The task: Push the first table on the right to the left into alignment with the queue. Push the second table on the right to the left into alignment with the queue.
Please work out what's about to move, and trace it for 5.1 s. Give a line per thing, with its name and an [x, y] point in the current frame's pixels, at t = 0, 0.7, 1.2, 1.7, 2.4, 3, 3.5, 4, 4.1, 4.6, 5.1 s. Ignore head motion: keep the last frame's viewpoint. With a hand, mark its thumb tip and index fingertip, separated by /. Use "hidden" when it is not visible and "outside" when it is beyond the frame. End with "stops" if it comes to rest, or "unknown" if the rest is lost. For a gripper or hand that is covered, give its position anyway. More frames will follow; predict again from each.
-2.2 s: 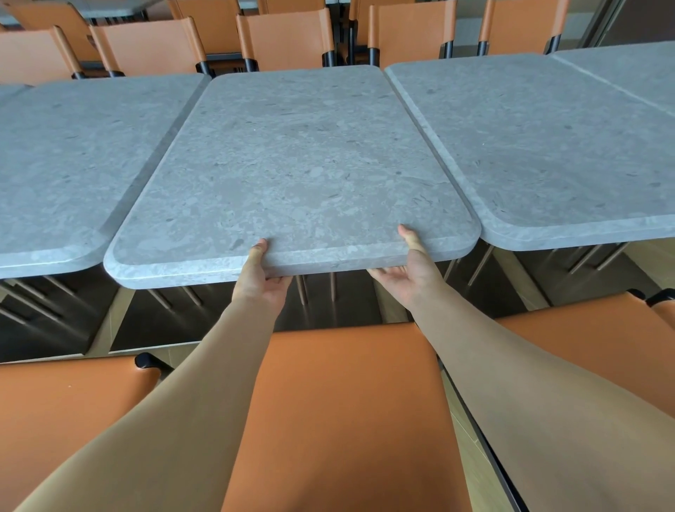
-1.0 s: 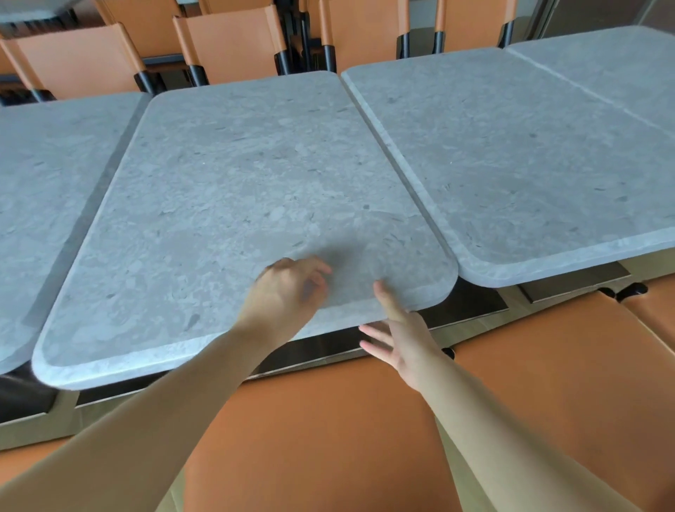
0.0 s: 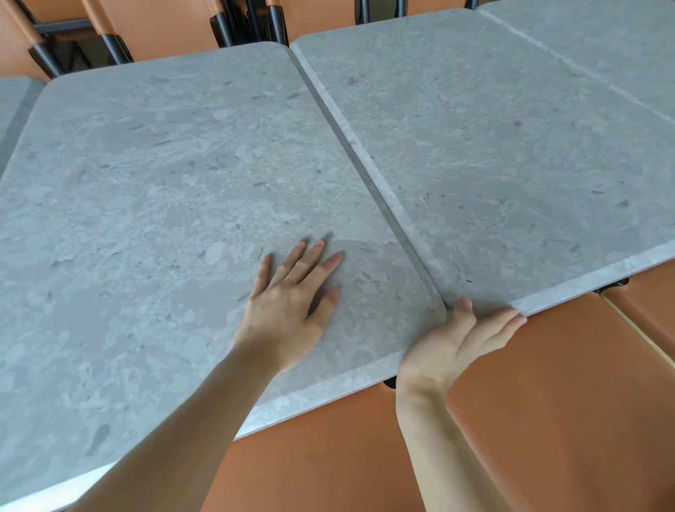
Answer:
left hand: [334, 287]/[340, 246] [264, 292]/[282, 282] [287, 326]/[270, 302] [333, 271]/[329, 255] unknown
right hand: [469, 299]/[507, 315] [334, 315]/[341, 278] [329, 318]/[340, 284] [331, 299]/[340, 279] unknown

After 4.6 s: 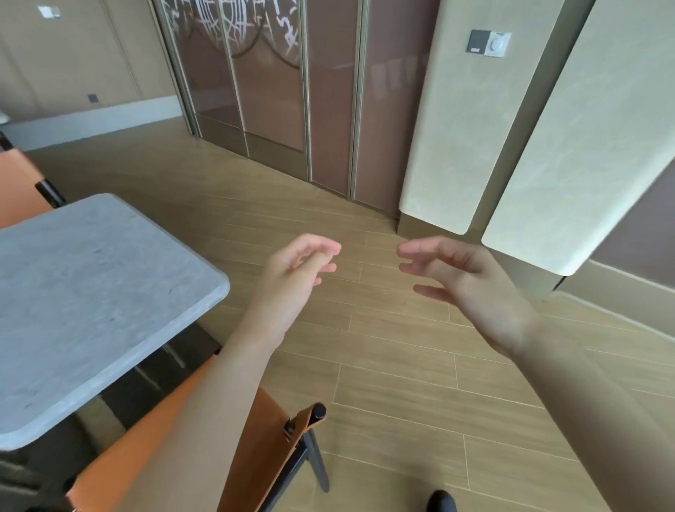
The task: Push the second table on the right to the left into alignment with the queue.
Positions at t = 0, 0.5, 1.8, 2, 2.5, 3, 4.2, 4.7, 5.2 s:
left hand: [328, 247]/[344, 250] [353, 162]/[361, 164] [208, 115]/[215, 113] [197, 112]/[203, 111] [188, 129]/[189, 127] [151, 174]/[145, 174] [146, 226]/[120, 242] stops
right hand: [418, 262]/[401, 252] [401, 159]/[391, 154] [231, 97]/[224, 94] [222, 93]/[215, 91] [193, 109]/[190, 108] [147, 140]/[143, 140] [130, 213]/[107, 224] stops

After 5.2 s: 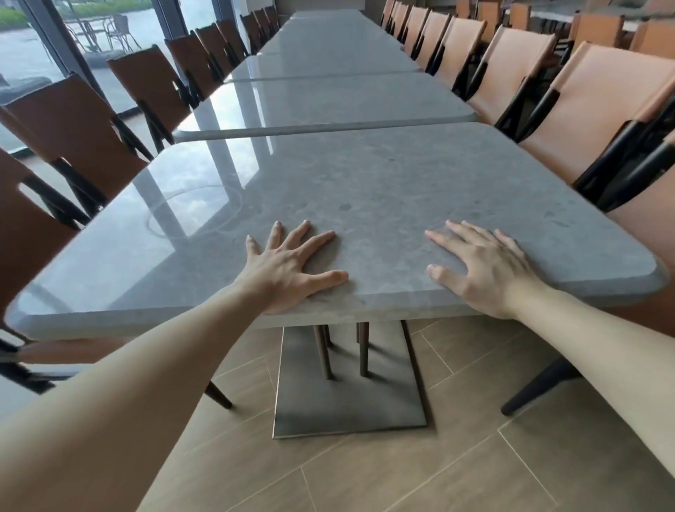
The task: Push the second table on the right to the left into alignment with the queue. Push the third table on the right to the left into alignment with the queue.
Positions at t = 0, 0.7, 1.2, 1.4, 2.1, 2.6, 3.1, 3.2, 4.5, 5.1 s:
left hand: [343, 275]/[333, 229] [502, 7]/[507, 4] unknown
right hand: [435, 265]/[428, 229] [551, 24]/[527, 23] unknown

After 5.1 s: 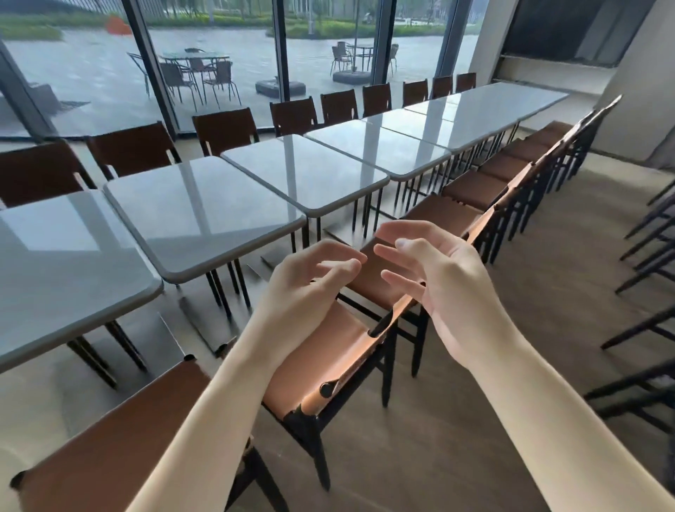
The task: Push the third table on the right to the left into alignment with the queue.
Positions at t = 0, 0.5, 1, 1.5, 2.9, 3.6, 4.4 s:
left hand: [354, 258]/[370, 257] [588, 198]/[590, 193] [639, 167]/[639, 155] [598, 126]/[603, 119] [567, 112]/[568, 111] [506, 105]/[507, 105] [447, 149]/[440, 147]
right hand: [400, 243]/[382, 230] [620, 189]/[609, 180] outside/[667, 159] [625, 119]/[617, 112] [574, 108]/[572, 104] [518, 102]/[515, 100] [456, 136]/[451, 132]

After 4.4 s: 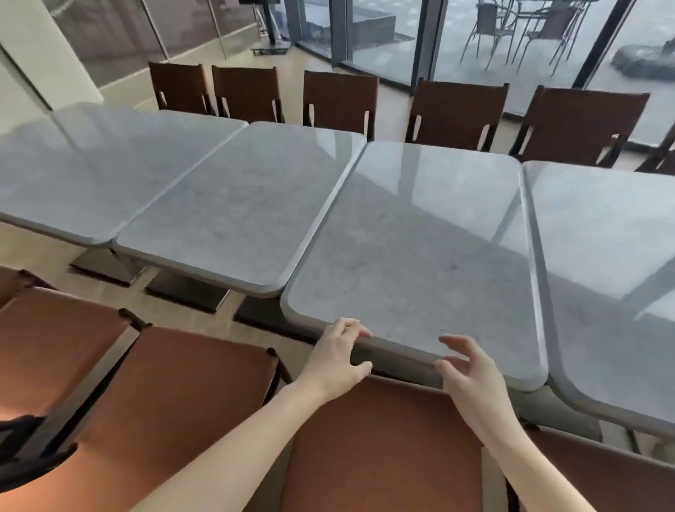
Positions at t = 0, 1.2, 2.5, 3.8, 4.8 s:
gray stone-top table: [427, 243] [429, 250] [427, 259] [425, 266] [419, 265]
left hand: [371, 363]/[371, 338] [354, 349]/[369, 300] [360, 348]/[369, 299] [360, 343]/[371, 295] [362, 335]/[372, 288]
right hand: [439, 363]/[435, 338] [386, 351]/[409, 314] [452, 334]/[448, 300] [389, 359]/[422, 308] [391, 351]/[423, 302]

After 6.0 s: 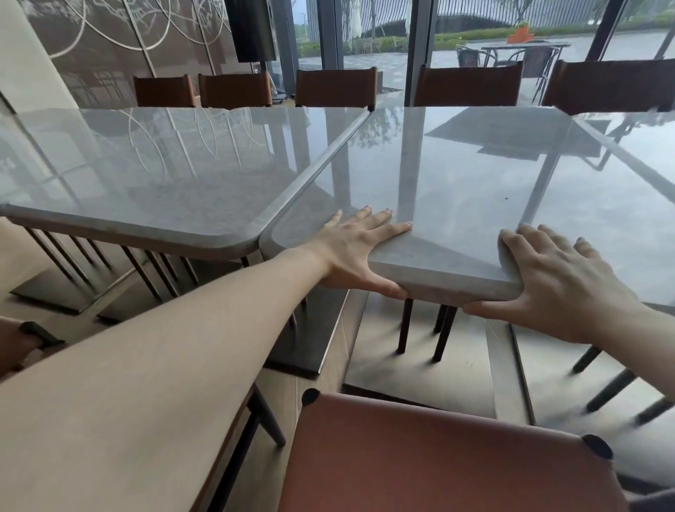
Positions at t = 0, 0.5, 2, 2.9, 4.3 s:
gray stone-top table: [480, 190] [465, 159] [403, 133] [457, 131] [484, 147]
left hand: [403, 294]/[408, 222] [382, 218]/[370, 200] [225, 233]/[186, 245] [260, 216]/[192, 248] [261, 219]/[191, 246]
right hand: [466, 307]/[501, 243] [452, 208]/[473, 218] [299, 220]/[303, 212] [317, 215]/[315, 215] [499, 257]/[506, 241]

